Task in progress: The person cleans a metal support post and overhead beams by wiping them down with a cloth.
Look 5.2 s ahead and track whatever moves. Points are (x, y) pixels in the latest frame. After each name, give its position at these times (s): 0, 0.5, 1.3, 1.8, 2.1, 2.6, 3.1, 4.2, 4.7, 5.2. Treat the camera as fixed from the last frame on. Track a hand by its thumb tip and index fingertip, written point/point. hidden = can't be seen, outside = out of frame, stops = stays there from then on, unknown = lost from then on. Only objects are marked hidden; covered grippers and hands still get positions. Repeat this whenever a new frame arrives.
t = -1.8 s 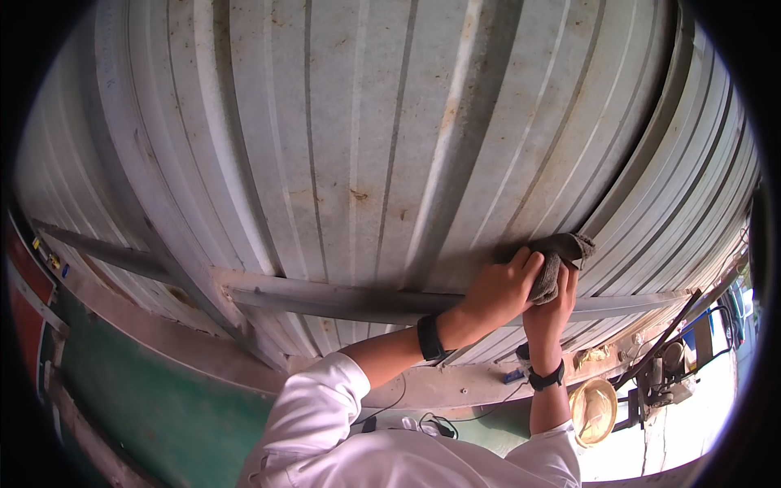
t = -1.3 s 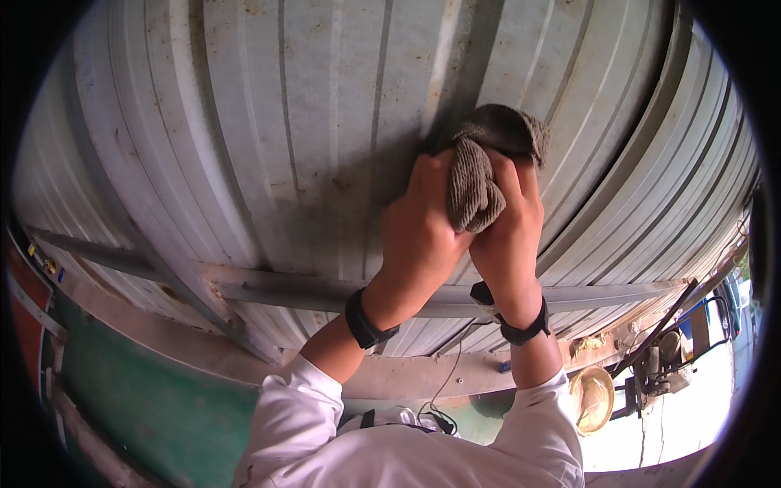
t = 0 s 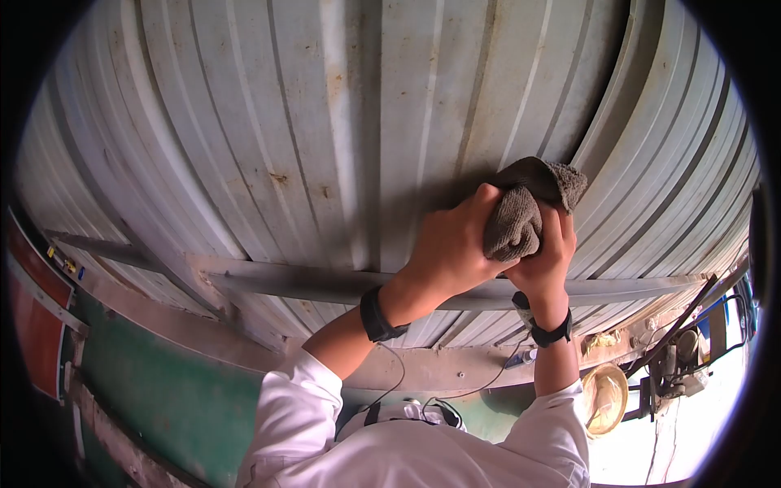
gray-brown cleaning cloth: (528, 203) (429, 283) (502, 333) (385, 322) (390, 322) (403, 330) (411, 326) (401, 334) (437, 329) (442, 344)
left hand: (518, 250)/(503, 198) (423, 316)/(413, 287) (491, 370)/(493, 336) (387, 348)/(375, 323) (396, 337)/(384, 310) (399, 351)/(395, 329) (418, 334)/(412, 307) (406, 350)/(401, 332) (440, 342)/(439, 324) (442, 361)/(444, 339)
right hand: (502, 233)/(526, 192) (441, 307)/(437, 287) (494, 344)/(511, 327) (390, 338)/(390, 317) (396, 325)/(397, 307) (401, 338)/(409, 329) (416, 321)/(425, 305) (407, 344)/(410, 330) (440, 339)/(450, 321) (442, 363)/(453, 339)

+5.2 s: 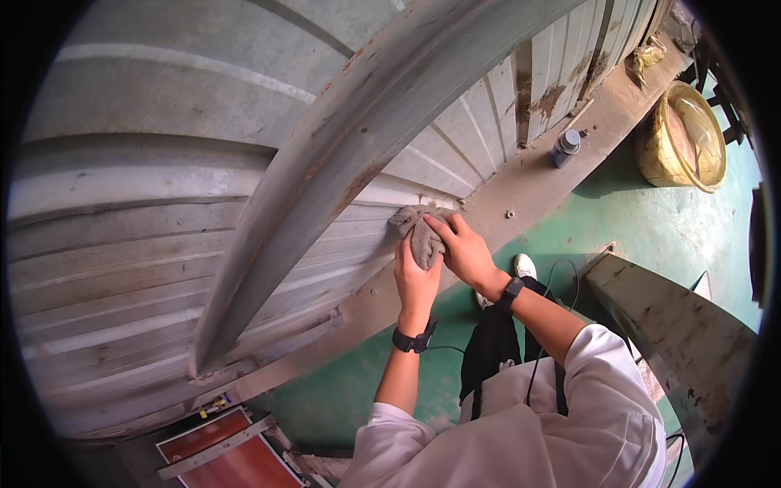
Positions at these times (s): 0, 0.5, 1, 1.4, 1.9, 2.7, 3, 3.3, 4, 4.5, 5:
gray-brown cleaning cloth: (421, 233) (453, 157) (446, 194) (479, 140) (492, 160) (483, 188) (466, 222) (307, 342) (208, 374) (174, 383) (161, 359)
left hand: (441, 253)/(416, 228) (484, 183)/(432, 159) (463, 217)/(431, 194) (515, 173)/(459, 144) (497, 183)/(479, 155) (494, 217)/(467, 197) (492, 273)/(452, 237) (385, 412)/(278, 374) (236, 392)/(207, 376) (201, 396)/(174, 391) (185, 378)/(157, 371)
right hand: (445, 253)/(427, 217) (454, 161)/(454, 131) (448, 211)/(448, 183) (468, 146)/(484, 117) (484, 173)/(496, 148) (492, 201)/(491, 180) (474, 236)/(472, 200) (330, 341)/(296, 330) (238, 381)/(196, 384) (208, 387)/(173, 403) (202, 362)/(157, 366)

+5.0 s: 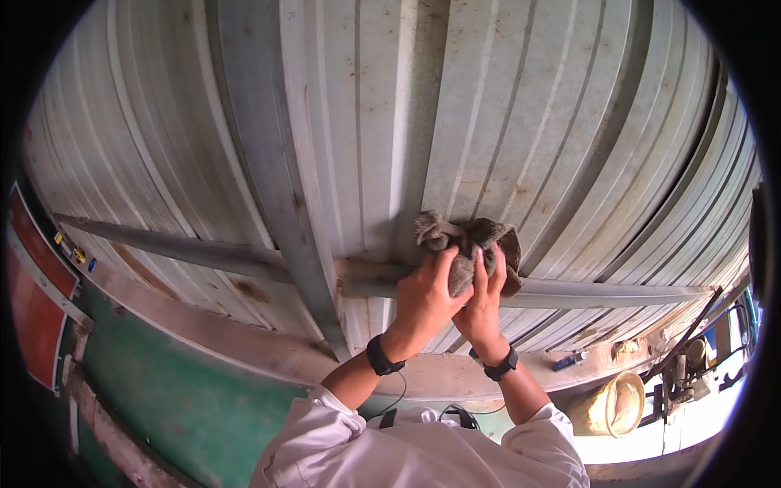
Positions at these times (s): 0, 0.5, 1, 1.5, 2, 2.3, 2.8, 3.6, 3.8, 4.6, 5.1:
gray-brown cleaning cloth: (470, 249) (538, 210) (467, 188) (449, 239) (511, 187) (477, 207) (478, 211) (484, 240) (489, 238) (465, 329) (441, 321)
left hand: (468, 283)/(457, 245) (538, 240)/(538, 204) (465, 223)/(453, 180) (444, 273)/(438, 236) (506, 228)/(506, 186) (468, 237)/(469, 205) (472, 240)/(473, 213) (467, 262)/(470, 243) (479, 268)/(483, 245) (456, 357)/(460, 328) (442, 324)/(437, 306)
right hand: (453, 288)/(478, 250) (510, 245)/(557, 212) (465, 237)/(470, 186) (440, 288)/(450, 242) (516, 235)/(524, 191) (483, 252)/(487, 208) (485, 252)/(489, 213) (490, 266)/(493, 245) (496, 267)/(505, 246) (467, 351)/(477, 329) (442, 325)/(455, 307)

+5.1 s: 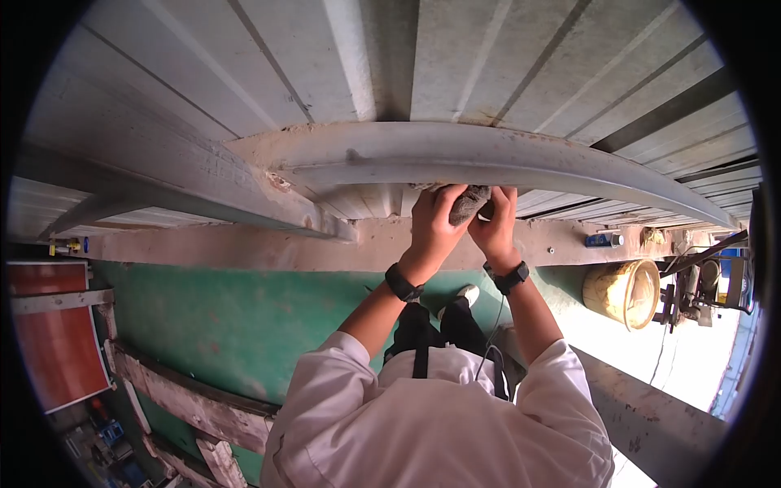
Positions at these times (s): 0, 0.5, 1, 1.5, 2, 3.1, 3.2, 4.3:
gray-brown cleaning cloth: (467, 201) (403, 207) (455, 202) (492, 203) (492, 209) (465, 221) (472, 221) (460, 212)
left hand: (469, 205)/(462, 182) (409, 215)/(398, 195) (461, 211)/(455, 194) (493, 217)/(493, 193) (492, 223)/(490, 211) (472, 225)/(463, 215) (479, 226)/(470, 217) (464, 221)/(451, 212)
right hand: (467, 203)/(489, 182) (412, 220)/(420, 194) (462, 215)/(477, 194) (497, 226)/(520, 195) (480, 223)/(495, 205) (477, 237)/(479, 211) (483, 239)/(486, 214) (472, 233)/(476, 211)

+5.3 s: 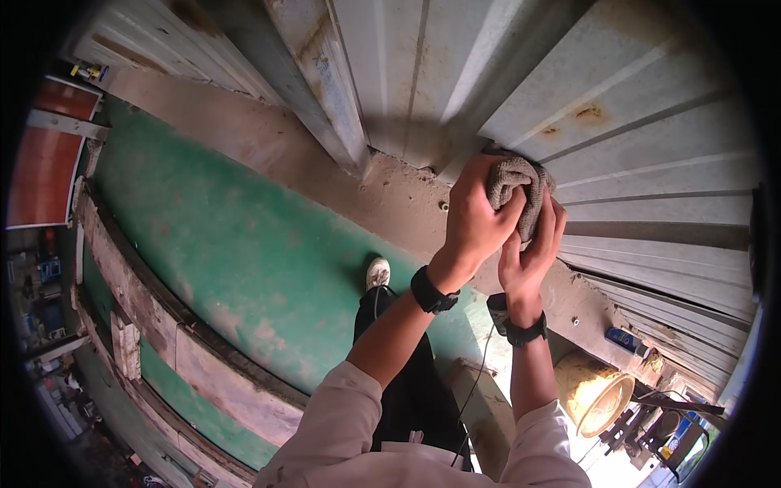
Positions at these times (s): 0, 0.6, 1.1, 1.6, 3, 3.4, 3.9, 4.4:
gray-brown cleaning cloth: (516, 189) (483, 165) (462, 191) (680, 363) outside (729, 169) hidden hidden
left hand: (517, 187)/(508, 166) (487, 163)/(476, 150) (466, 182)/(452, 176) unknown
right hand: (511, 228)/(541, 184) (482, 201)/(504, 166) (465, 214)/(479, 193) (589, 398)/(715, 343) (443, 50)/outside (644, 232)/(727, 192) (681, 392)/(728, 365) unknown

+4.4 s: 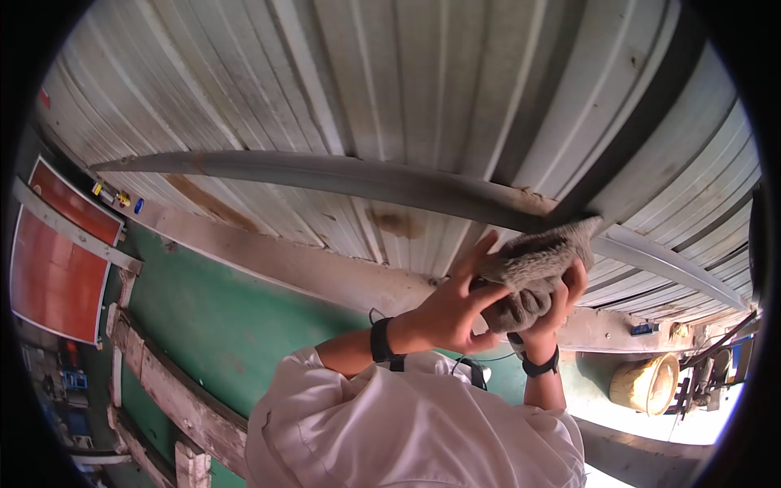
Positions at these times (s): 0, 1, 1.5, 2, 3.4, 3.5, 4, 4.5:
gray-brown cleaning cloth: (532, 274) (375, 135) (431, 32) (453, 146) (407, 165) (407, 169) (474, 85) (438, 163)
left hand: (497, 326)/(515, 280) (358, 182)/(353, 135) (418, 85)/(412, 30) (426, 186)/(435, 150) (387, 198)/(407, 165) (385, 207)/(406, 167) (456, 115)/(492, 69) (422, 183)/(448, 149)
right hand: (511, 287)/(547, 269) (376, 191)/(383, 137) (453, 100)/(455, 34) (443, 206)/(458, 153) (427, 183)/(403, 135) (424, 187)/(411, 140) (501, 116)/(502, 54) (457, 184)/(451, 143)

